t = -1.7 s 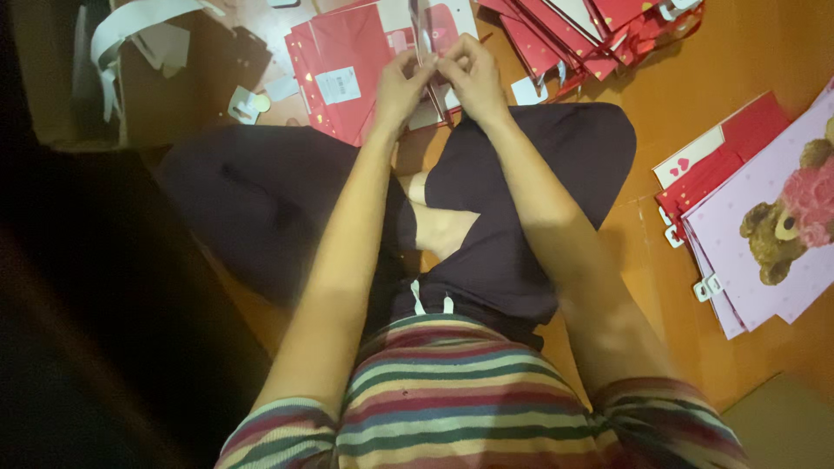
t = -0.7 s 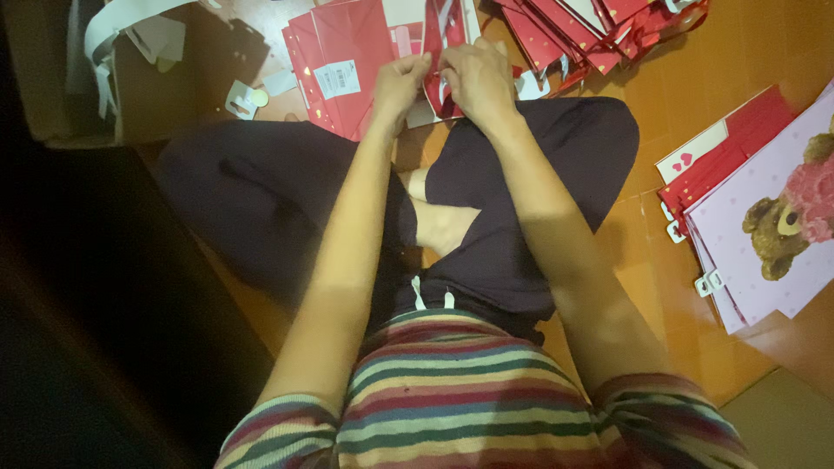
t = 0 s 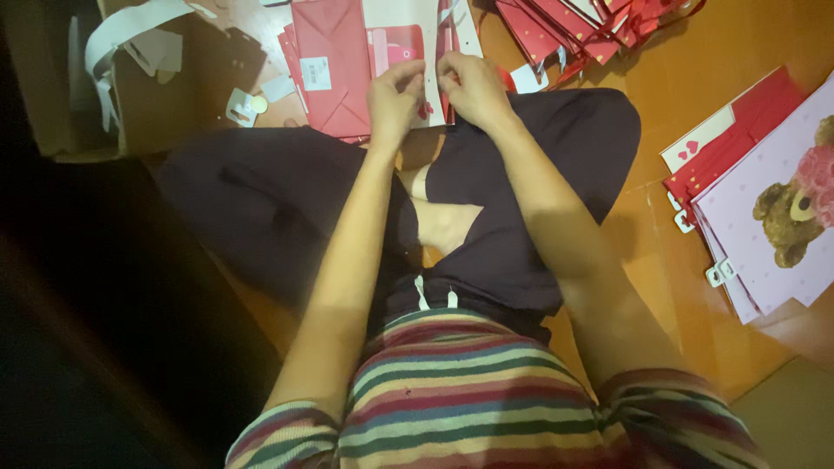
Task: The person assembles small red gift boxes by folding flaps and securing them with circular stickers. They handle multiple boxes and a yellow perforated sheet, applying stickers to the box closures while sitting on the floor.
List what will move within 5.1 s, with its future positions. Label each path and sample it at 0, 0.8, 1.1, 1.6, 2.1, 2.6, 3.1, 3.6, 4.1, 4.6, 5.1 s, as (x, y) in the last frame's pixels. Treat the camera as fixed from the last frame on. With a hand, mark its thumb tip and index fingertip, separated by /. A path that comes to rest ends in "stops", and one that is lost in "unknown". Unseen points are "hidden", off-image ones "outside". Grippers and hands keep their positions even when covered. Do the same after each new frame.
left hand: (419, 77)/(421, 63) (421, 69)/(421, 68) (408, 59)/(408, 58) (320, 26)/(321, 18) (420, 46)/(418, 42) (420, 68)/(416, 59) (416, 59)/(417, 55) (427, 58)/(418, 60) (428, 56)/(422, 57) (441, 52)/(423, 57) (423, 48)/(413, 44)
right hand: (442, 79)/(443, 75) (435, 60)/(437, 44) (429, 77)/(426, 54) (443, 67)/(441, 61) (436, 70)/(443, 17) (447, 79)/(428, 38) (446, 66)/(432, 44) (445, 61)/(435, 40) (443, 59)/(437, 48) (450, 57)/(448, 51) (494, 14)/(484, 17)

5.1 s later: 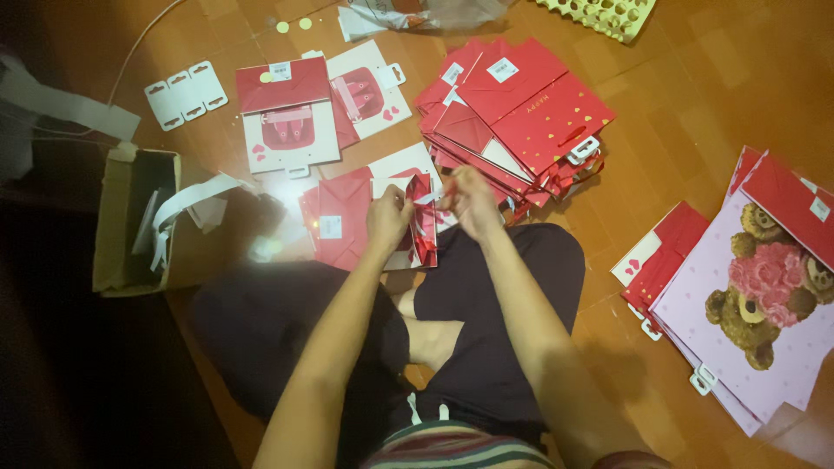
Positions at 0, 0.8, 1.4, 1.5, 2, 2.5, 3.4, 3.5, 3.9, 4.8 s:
red and white gift bag with pink print: (378, 219) (412, 220) (412, 220) (412, 220) (412, 220) (412, 220) (412, 220) (412, 220) hidden hidden
stack of red gift bags: (515, 120) (515, 120) (505, 131) (502, 135) (497, 142) (486, 135) (432, 131) (413, 154) (433, 189) (429, 182)
left hand: (409, 199)/(401, 197) (486, 141)/(485, 115) (574, 109)/(566, 71) (562, 107)/(547, 76) (530, 120)/(502, 100) (514, 104)/(469, 102) (386, 181)/(357, 144) (377, 208)/(350, 177) (405, 229)/(355, 169) (393, 209)/(371, 187)
right hand: (460, 176)/(453, 178) (461, 181)/(448, 178) (460, 205)/(432, 213) (463, 205)/(434, 213) (488, 192)/(472, 188) (496, 190)/(485, 189) (498, 175)/(523, 149) (482, 172)/(503, 143) (497, 163)/(495, 144) (482, 147)/(466, 136)

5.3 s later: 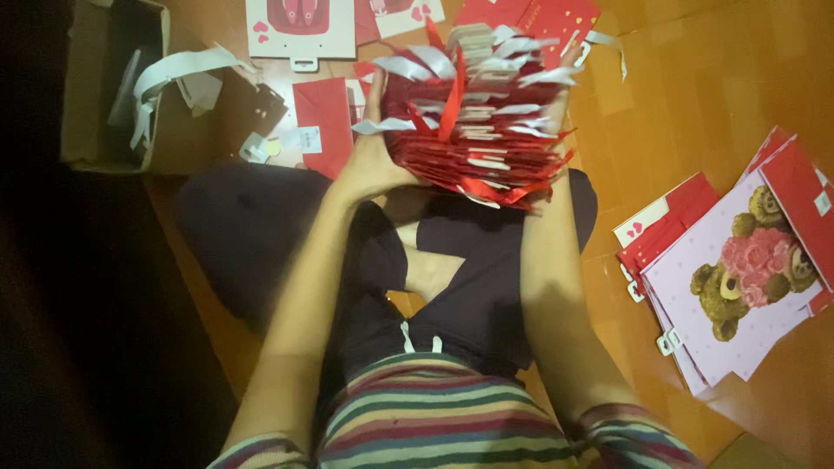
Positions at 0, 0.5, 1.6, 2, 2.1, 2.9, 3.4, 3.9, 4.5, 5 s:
stack of red gift bags: (469, 120) (468, 111) (457, 139) (455, 143) (456, 142) (454, 154) (458, 157) (463, 157) (454, 166) (455, 142)
left hand: (433, 181)/(372, 68) (518, 159)/(501, 78) (542, 134)/(512, 27) (538, 116)/(518, 21) (529, 110)/(516, 20) (381, 27)/(382, 26) (377, 48)/(382, 30) (520, 128)/(485, 24) (503, 94)/(494, 41) (502, 80)/(486, 45)
right hand: (539, 77)/(518, 63) (545, 84)/(519, 71) (544, 75)/(512, 64) (542, 84)/(507, 74) (543, 88)/(506, 77) (554, 91)/(508, 82) (556, 90)/(505, 81) (561, 78)/(507, 68) (466, 251)/(506, 130) (452, 179)/(490, 109)

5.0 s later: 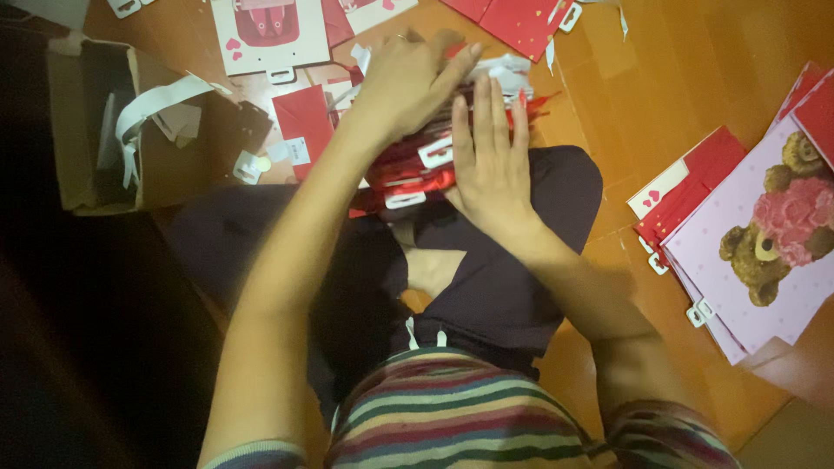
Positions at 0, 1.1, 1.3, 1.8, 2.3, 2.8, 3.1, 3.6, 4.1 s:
stack of red gift bags: (437, 137) (438, 124) (434, 129) (427, 130) (422, 136) (405, 136) (408, 160) (416, 158) (381, 113)
left hand: (476, 64)/(456, 28) (429, 177)/(448, 70) (430, 184)/(446, 78) (421, 185)/(433, 83) (438, 192)/(424, 84) (393, 198)/(308, 137) (377, 202)/(343, 106) (339, 148)/(315, 43) (398, 26)/(388, 12)
right hand: (441, 174)/(463, 101) (558, 42)/(522, 8) (562, 58)/(499, 29) (443, 197)/(458, 60) (442, 164)/(438, 95) (446, 138)/(444, 99) (465, 167)/(452, 130) (503, 176)/(517, 124) (435, 125)/(432, 118)

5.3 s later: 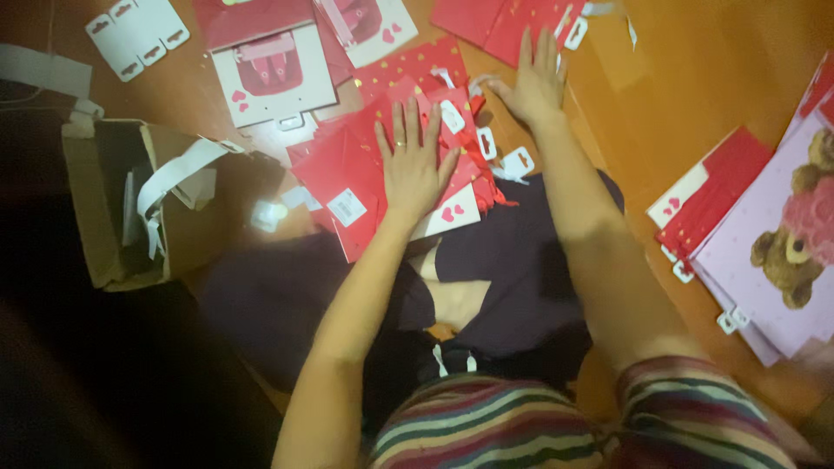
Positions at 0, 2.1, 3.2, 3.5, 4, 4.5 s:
stack of red gift bags: (391, 169) (363, 184) stops
yellow perforated sticker sheet: hidden outside (424, 153) (420, 155) (425, 162) (462, 145)
left hand: (457, 151)/(433, 103) (470, 146)/(446, 100) (381, 162)/(384, 141) (386, 155)/(401, 155) (392, 168)/(403, 164) (409, 123)/(421, 113)
right hand: (489, 84)/(531, 27) outside (434, 183)/(431, 165) (396, 162)/(390, 136) (398, 158)/(394, 144) (438, 148)/(422, 130)

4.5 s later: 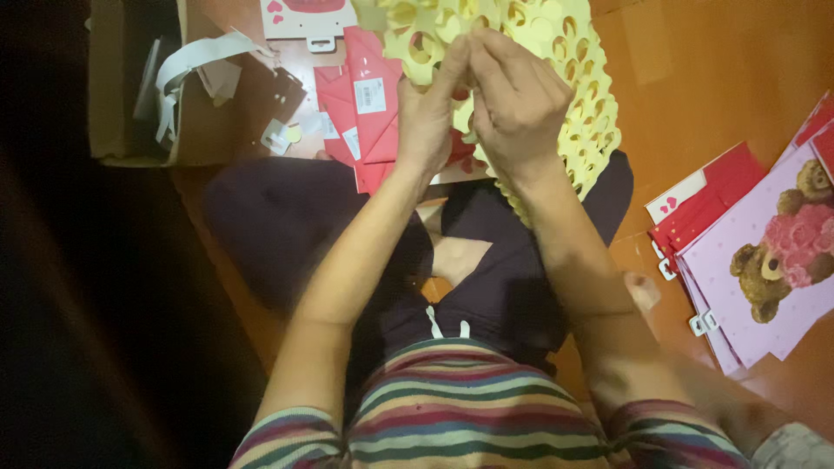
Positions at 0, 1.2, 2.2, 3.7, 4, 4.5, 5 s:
yellow perforated sticker sheet: (502, 78) (452, 94) (389, 110) (440, 159) (453, 197) (410, 179) (434, 182)
round yellow sticker: hidden (512, 16) (437, 64) (490, 91) (459, 134) (488, 140) (482, 165)
left hand: (453, 49)/(463, 47) (432, 82)/(438, 68) (365, 153)/(380, 99) (404, 122)/(400, 94) (438, 146)/(413, 96) (312, 142)/(306, 111) (319, 122)/(224, 86)
right hand: (482, 71)/(473, 43) (517, 20)/(510, 8) (447, 75)/(442, 54) (497, 97)/(489, 77) (461, 137)/(457, 108) (495, 139)/(486, 133) (488, 175)/(482, 171)

